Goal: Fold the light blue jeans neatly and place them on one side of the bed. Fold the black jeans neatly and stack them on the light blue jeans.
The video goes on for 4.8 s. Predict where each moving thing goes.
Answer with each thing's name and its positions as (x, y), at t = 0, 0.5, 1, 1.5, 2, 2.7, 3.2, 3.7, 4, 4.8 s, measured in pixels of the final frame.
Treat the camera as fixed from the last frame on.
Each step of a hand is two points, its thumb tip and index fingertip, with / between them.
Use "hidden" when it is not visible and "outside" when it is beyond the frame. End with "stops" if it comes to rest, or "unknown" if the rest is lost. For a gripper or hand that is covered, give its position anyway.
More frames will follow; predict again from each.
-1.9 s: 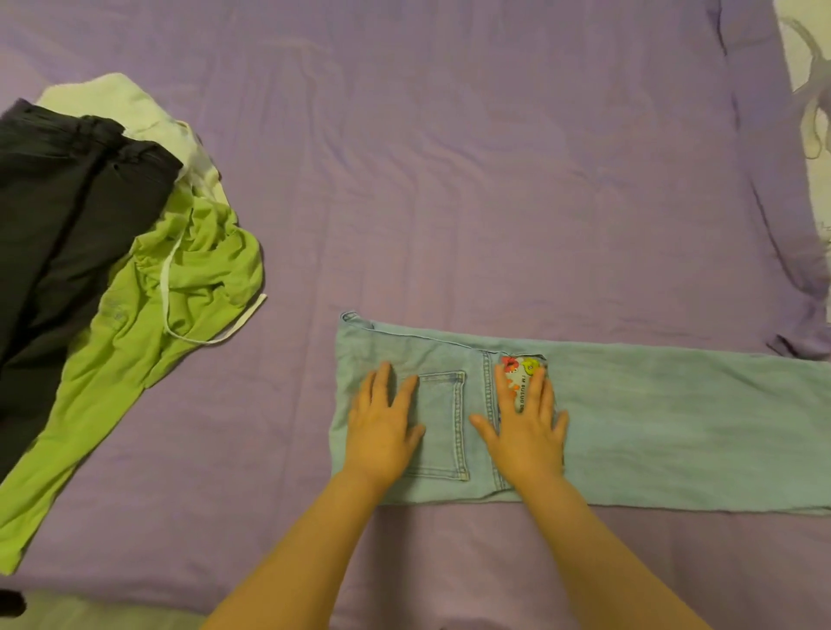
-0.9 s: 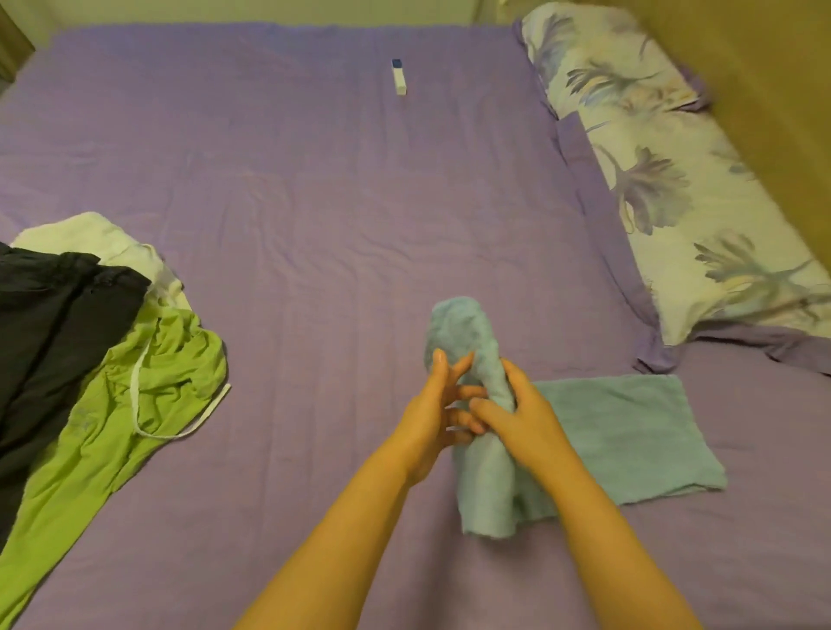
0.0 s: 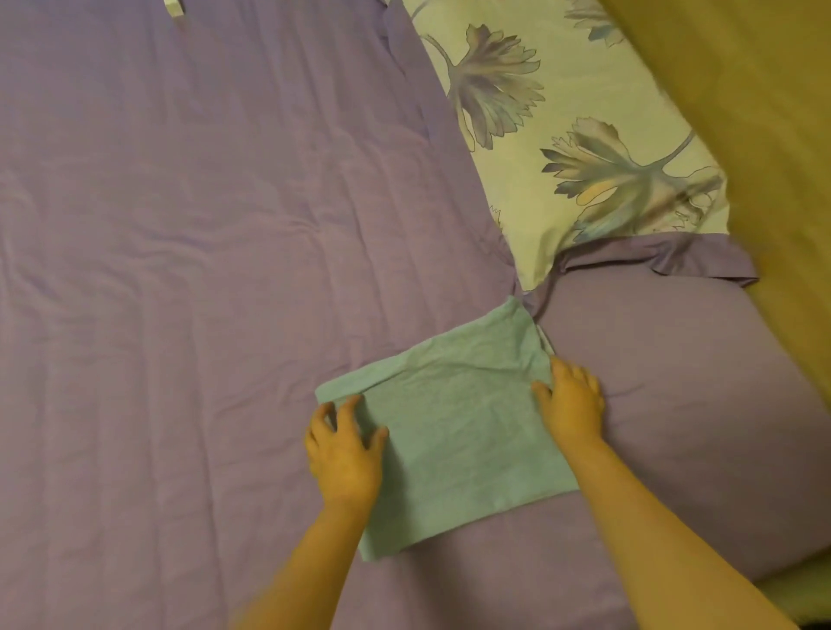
light blue jeans: (457, 433) (448, 435) (462, 427) (639, 401) (636, 392) (636, 392) hidden hidden hidden hidden
left hand: (379, 427)/(353, 395) (335, 396)/(326, 397) (370, 413)/(366, 417) (564, 396)/(557, 385) (517, 433)/(492, 398) (37, 621)/(60, 578) outside unknown
right hand: (536, 384)/(553, 361) (523, 383)/(550, 376) (547, 371)/(560, 369) (758, 373)/(800, 356) (573, 437)/(586, 398) (114, 564)/(143, 483) outside unknown

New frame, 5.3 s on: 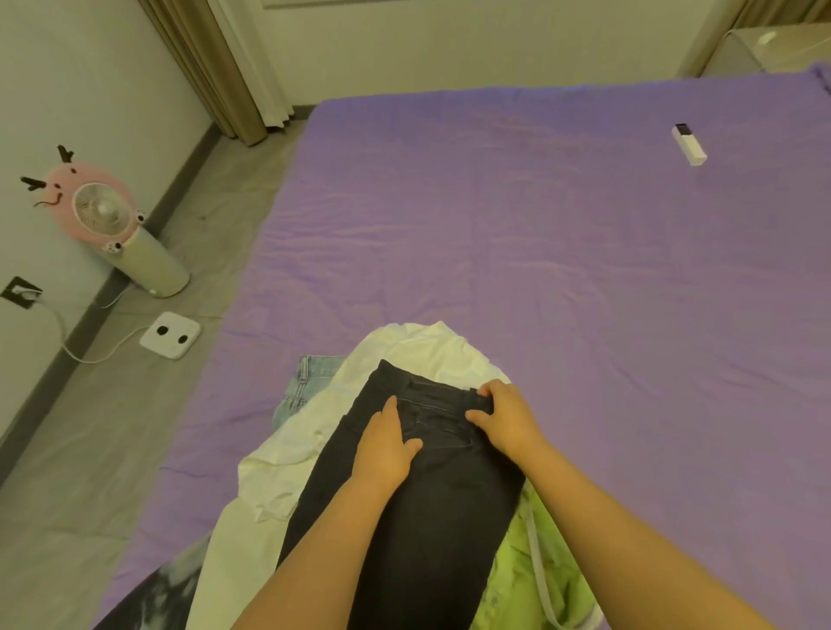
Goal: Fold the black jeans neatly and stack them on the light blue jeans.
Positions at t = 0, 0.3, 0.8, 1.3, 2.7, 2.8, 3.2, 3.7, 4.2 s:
black jeans: (415, 513) (418, 530) outside hidden hidden hidden hidden hidden hidden
left hand: (422, 435)/(391, 389) (407, 432)/(383, 390) outside/(191, 584) unknown
right hand: (467, 409)/(476, 400) (455, 409)/(470, 402) (439, 498)/(450, 385) unknown

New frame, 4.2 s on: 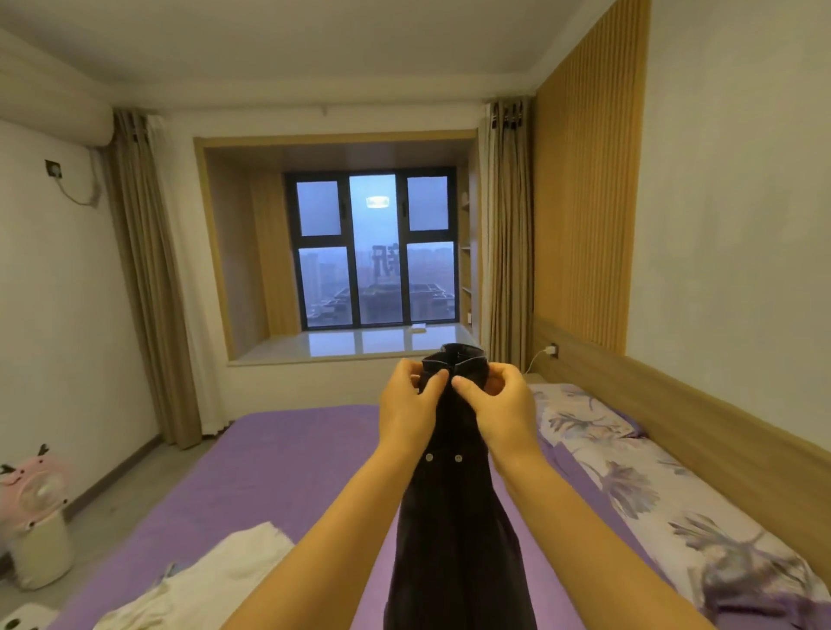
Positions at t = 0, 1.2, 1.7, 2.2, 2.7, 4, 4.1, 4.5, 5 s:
black jeans: (457, 526) (374, 443) (337, 493) (361, 522) (396, 507) outside outside outside outside
left hand: (441, 369)/(435, 369) (307, 279)/(310, 287) (371, 352)/(335, 385) (392, 387)/(348, 400) (402, 375)/(358, 390) (346, 561)/(316, 598) (333, 599)/outside outside outside
right hand: (455, 373)/(472, 365) (405, 370)/(407, 361) (336, 408)/(337, 407) (432, 467)/(416, 476) (438, 478)/(427, 453) (423, 560)/(425, 557) (409, 598)/(411, 584) outside outside

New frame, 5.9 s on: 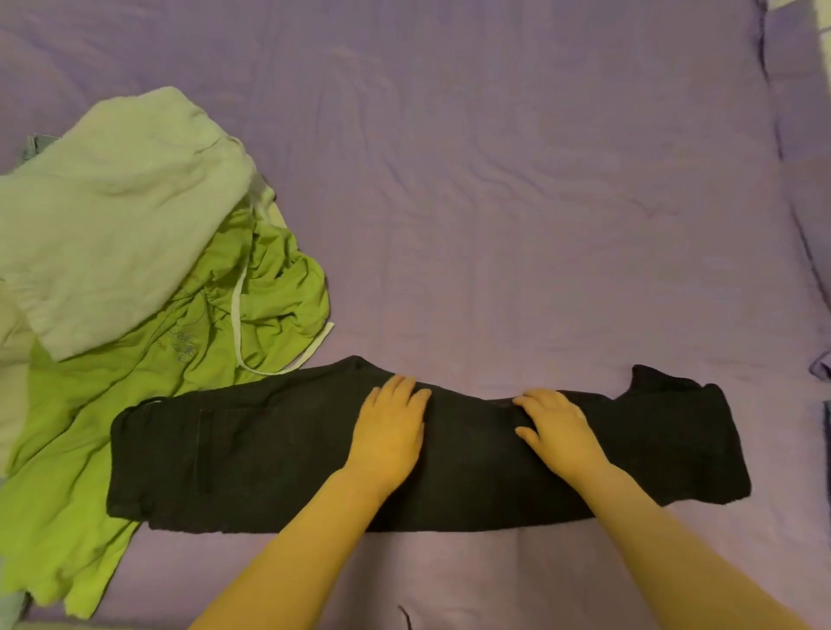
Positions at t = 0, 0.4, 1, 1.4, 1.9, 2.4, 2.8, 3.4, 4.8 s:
black jeans: (441, 457) (457, 462) (486, 470) (395, 455) (383, 465) (420, 449) (439, 422) (481, 406) (665, 438)
left hand: (421, 411)/(427, 376) (552, 426)/(559, 398) (512, 400)/(483, 397) (251, 407)/(236, 384) (341, 396)/(352, 368) (463, 408)/(467, 373) (458, 353)/(448, 357) (587, 383)/(576, 379) (774, 392)/(767, 380)
right hand: (513, 420)/(513, 386) (599, 417)/(596, 399) (493, 461)/(507, 378) (290, 477)/(284, 415) (387, 432)/(382, 400) (558, 399)/(563, 403) (611, 412)/(612, 361) (687, 382)/(679, 377) (808, 448)/outside

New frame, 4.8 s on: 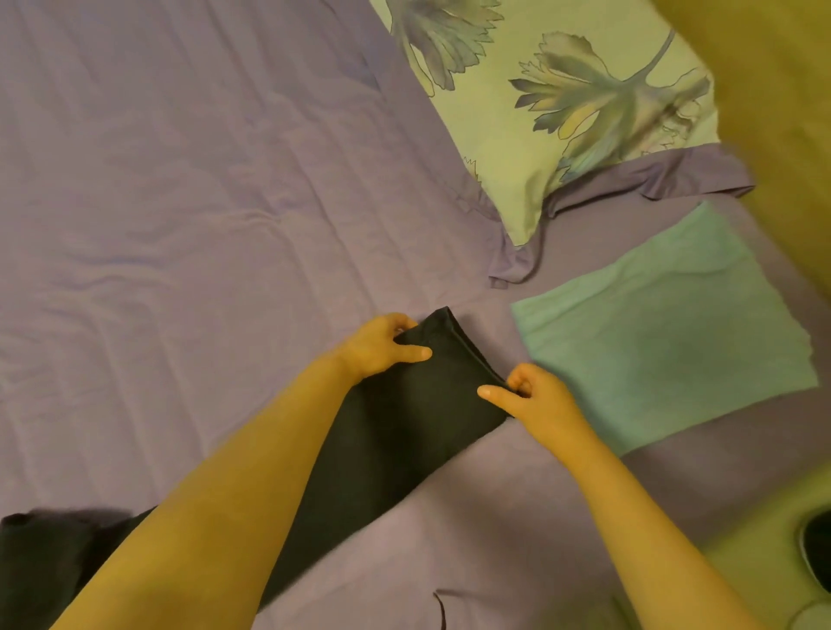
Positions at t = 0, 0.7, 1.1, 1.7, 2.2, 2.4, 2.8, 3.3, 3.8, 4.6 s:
black jeans: (331, 481) (292, 485) (212, 557) (212, 557) (212, 557) (170, 599) (151, 609) outside (300, 523) (279, 499)
left hand: (430, 351)/(423, 341) (443, 349)/(432, 329) (268, 476)/(270, 450) (207, 487)/(191, 481) (133, 559)/(147, 527) (5, 588)/outside outside/(3, 565) (11, 499)/(7, 488) (348, 351)/(350, 346) (428, 362)/(420, 334)
right hand: (481, 390)/(515, 396) (498, 398)/(497, 373) (420, 416)/(419, 372) (270, 499)/(242, 450) (184, 531)/(185, 488) (78, 549)/(109, 495) (95, 526)/(105, 514) (143, 486)/(150, 471) (454, 392)/(458, 375) (478, 423)/(457, 380)

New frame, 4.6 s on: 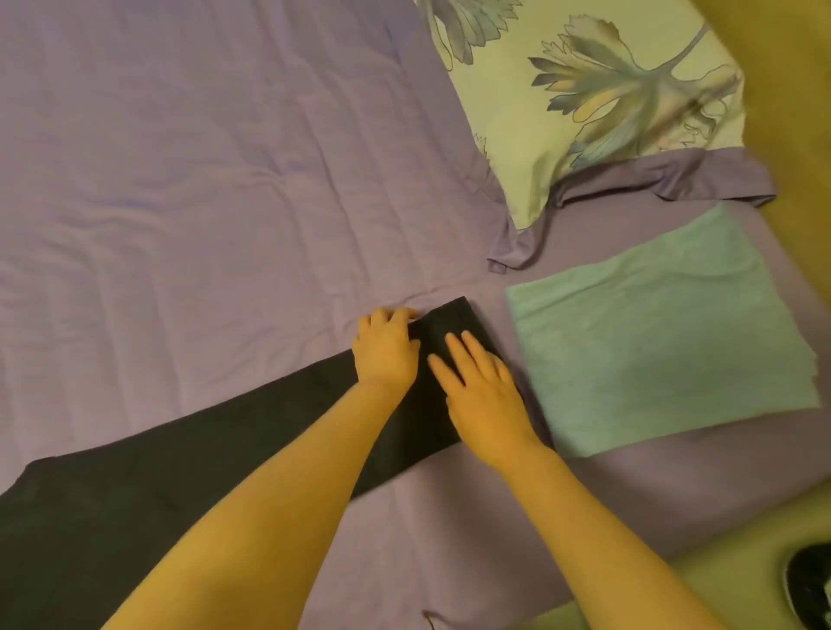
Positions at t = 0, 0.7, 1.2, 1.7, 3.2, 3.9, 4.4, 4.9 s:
black jeans: (247, 455) (197, 498) (197, 498) (197, 498) (253, 466) (295, 452) (276, 461) (304, 425)
left hand: (413, 337)/(409, 308) (295, 448)/(274, 397) (124, 574)/(94, 524) outside outside/(6, 540) (60, 533)/(62, 524) outside/(41, 501) (93, 424)/(176, 407)
right hand: (457, 405)/(440, 358) (337, 444)/(337, 385) (189, 540)/(171, 492) (63, 611)/(84, 573) (117, 538)/(148, 474) (224, 484)/(227, 417) (155, 484)/(152, 442) (231, 442)/(253, 381)

